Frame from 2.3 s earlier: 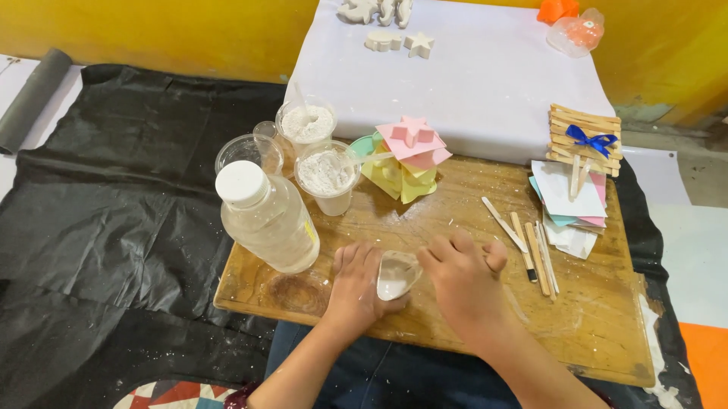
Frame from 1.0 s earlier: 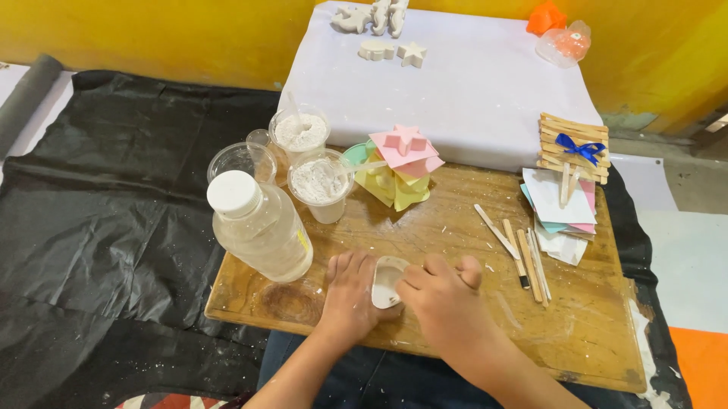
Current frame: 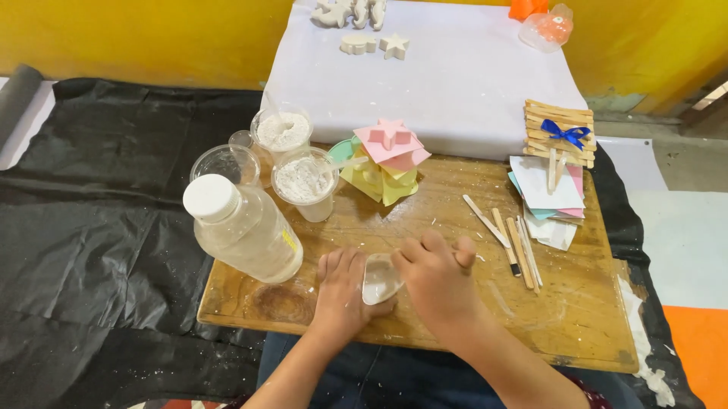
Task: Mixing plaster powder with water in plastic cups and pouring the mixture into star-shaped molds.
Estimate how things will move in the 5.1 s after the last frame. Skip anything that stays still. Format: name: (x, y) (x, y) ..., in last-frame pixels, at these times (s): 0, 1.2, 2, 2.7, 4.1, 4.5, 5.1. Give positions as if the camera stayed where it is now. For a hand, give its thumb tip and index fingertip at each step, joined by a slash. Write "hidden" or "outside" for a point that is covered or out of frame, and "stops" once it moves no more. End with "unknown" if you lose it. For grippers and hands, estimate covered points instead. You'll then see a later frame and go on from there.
wooden stirrer with black tape: (400, 273) (402, 276) (398, 282) (400, 261) (395, 293) (396, 293) (385, 271)
pink star mold: (388, 137) (388, 137) (388, 137) (391, 146) (428, 233) stops
right hand: (429, 263)/(412, 280) (442, 289)/(414, 289) (436, 296)/(407, 299) (417, 130)/(416, 135) (417, 290)/(404, 298) (420, 284)/(413, 295) (408, 262)/(395, 270)

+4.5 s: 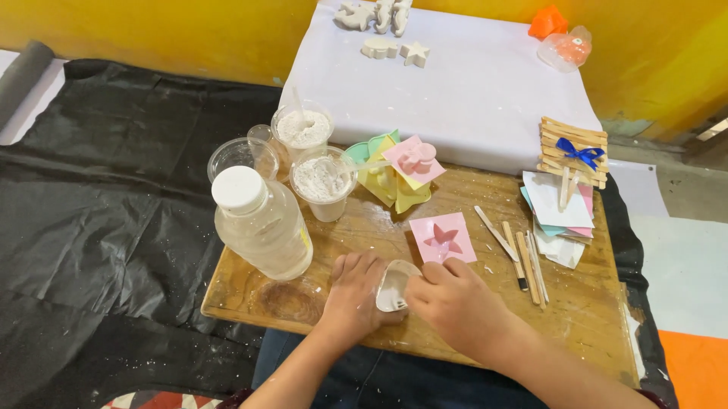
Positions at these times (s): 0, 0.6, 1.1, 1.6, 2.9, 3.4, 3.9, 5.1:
small clear plastic mixing cup: (395, 286) (391, 289) (394, 287) (397, 286) (396, 290) (397, 267) (405, 243) (421, 235)
wooden stirrer with black tape: (406, 299) (396, 276) (410, 270) (414, 285) (412, 291) (425, 255) (433, 238) (432, 219)
left hand: (403, 315)/(387, 268) (404, 311)/(386, 276) (406, 313)/(388, 269) (409, 312)/(389, 270) (408, 311)/(393, 274) (419, 286)/(407, 247) (420, 268)/(409, 228) (433, 270)/(420, 234)
right hand: (434, 292)/(426, 302) (423, 268)/(409, 275) (437, 270)/(428, 288) (442, 275)/(433, 289) (434, 283)/(432, 294) (442, 257)/(441, 266) (451, 232)/(457, 243) (442, 213)/(452, 221)

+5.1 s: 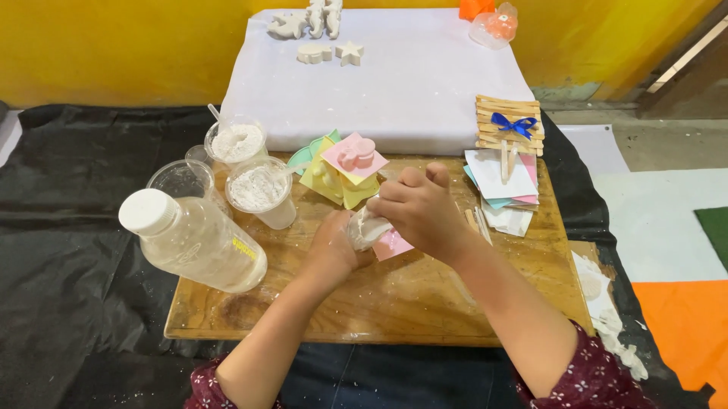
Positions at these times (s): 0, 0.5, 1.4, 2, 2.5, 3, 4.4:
wooden stirrer with black tape: (374, 211) (376, 210) (392, 224) (389, 227) (392, 226) (392, 226) (368, 219)
left hand: (379, 260)/(366, 228) (376, 258)/(364, 229) (375, 265)/(363, 235) (363, 261)/(348, 230) (356, 255)/(347, 227) (357, 254)/(348, 225) (373, 250)/(358, 220)
right hand: (371, 204)/(383, 210) (378, 201)/(389, 206) (384, 217)/(392, 214) (388, 219)/(394, 217) (391, 215)/(394, 214) (390, 214)/(395, 215) (373, 210)/(381, 208)

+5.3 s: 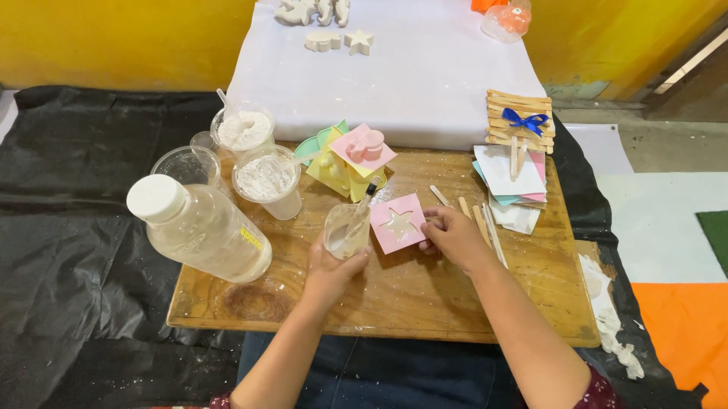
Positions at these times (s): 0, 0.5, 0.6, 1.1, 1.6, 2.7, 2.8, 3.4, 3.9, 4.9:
small clear plastic mixing cup: (346, 231) (347, 231) (346, 231) (341, 233) (335, 246) (355, 265) (355, 270) (341, 268) (333, 256) (339, 252)
wooden stirrer with black tape: (359, 210) (359, 210) (359, 210) (359, 210) (359, 210) (359, 210) (359, 210) (329, 263) (321, 253) (336, 235)
pink star mold: (398, 223) (399, 223) (399, 223) (401, 224) (404, 213) (423, 163) stops
left hand: (374, 252)/(352, 226) (374, 253)/(352, 227) (372, 252)/(350, 228) (367, 252)/(346, 226) (362, 260)/(339, 232) (368, 280)/(354, 243) (369, 280)/(354, 251) (354, 285)/(341, 252) (343, 284)/(330, 248) (353, 273)/(324, 246)
right hand: (424, 228)/(422, 214) (424, 229)/(420, 217) (425, 230)/(418, 220) (418, 266)/(430, 241) (402, 245)/(417, 218) (432, 207)/(453, 191) (443, 224)/(413, 224) (372, 248)/(374, 264) (349, 242)/(352, 249) (292, 159)/(291, 154)

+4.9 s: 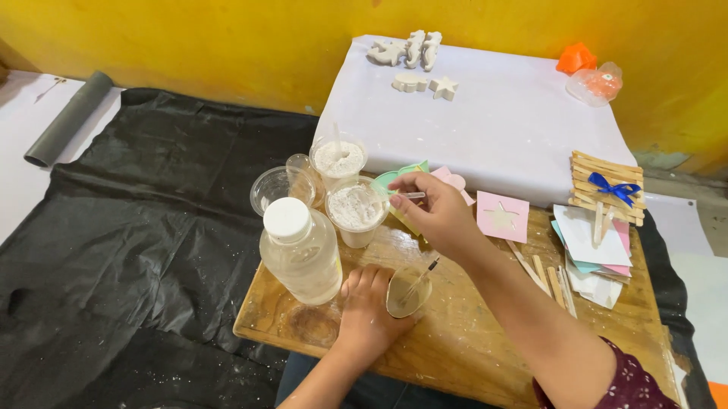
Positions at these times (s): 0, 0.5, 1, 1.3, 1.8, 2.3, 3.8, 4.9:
clear plastic spoon: (397, 197) (380, 203) (387, 193) (387, 194) (391, 193) (433, 254) (380, 197) (387, 195)
left hand: (419, 317)/(393, 283) (414, 316)/(397, 270) (414, 319)/(396, 267) (417, 317)/(394, 269) (419, 314)/(389, 276) (417, 318)/(390, 284) (416, 316)/(400, 262) (421, 314)/(395, 264)
right hand: (395, 197)/(390, 191) (395, 185)/(384, 200) (410, 171)/(397, 186) (424, 171)/(410, 185) (442, 174)/(424, 186) (485, 232)/(471, 240) (397, 177)/(388, 193) (425, 173)/(412, 183)

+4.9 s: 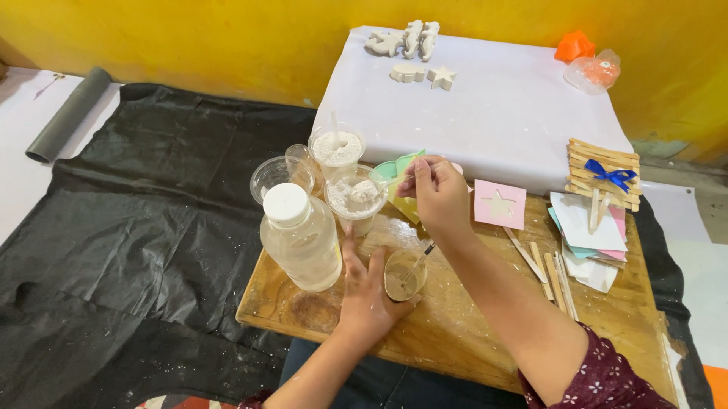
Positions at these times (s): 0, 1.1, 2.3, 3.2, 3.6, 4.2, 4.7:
clear plastic spoon: (384, 184) (435, 245) (380, 192) (388, 185) stops
left hand: (419, 301)/(393, 252) (420, 302)/(391, 266) (415, 301)/(396, 253) (418, 301)/(394, 252) (419, 300)/(395, 253) (419, 298)/(395, 251) (417, 301)/(389, 267)
right hand: (421, 161)/(409, 172) (482, 215)/(468, 226) (402, 166)/(393, 181) (427, 162)/(412, 173) (426, 163)/(412, 174) (443, 163)/(426, 180) (438, 259)/(434, 270)

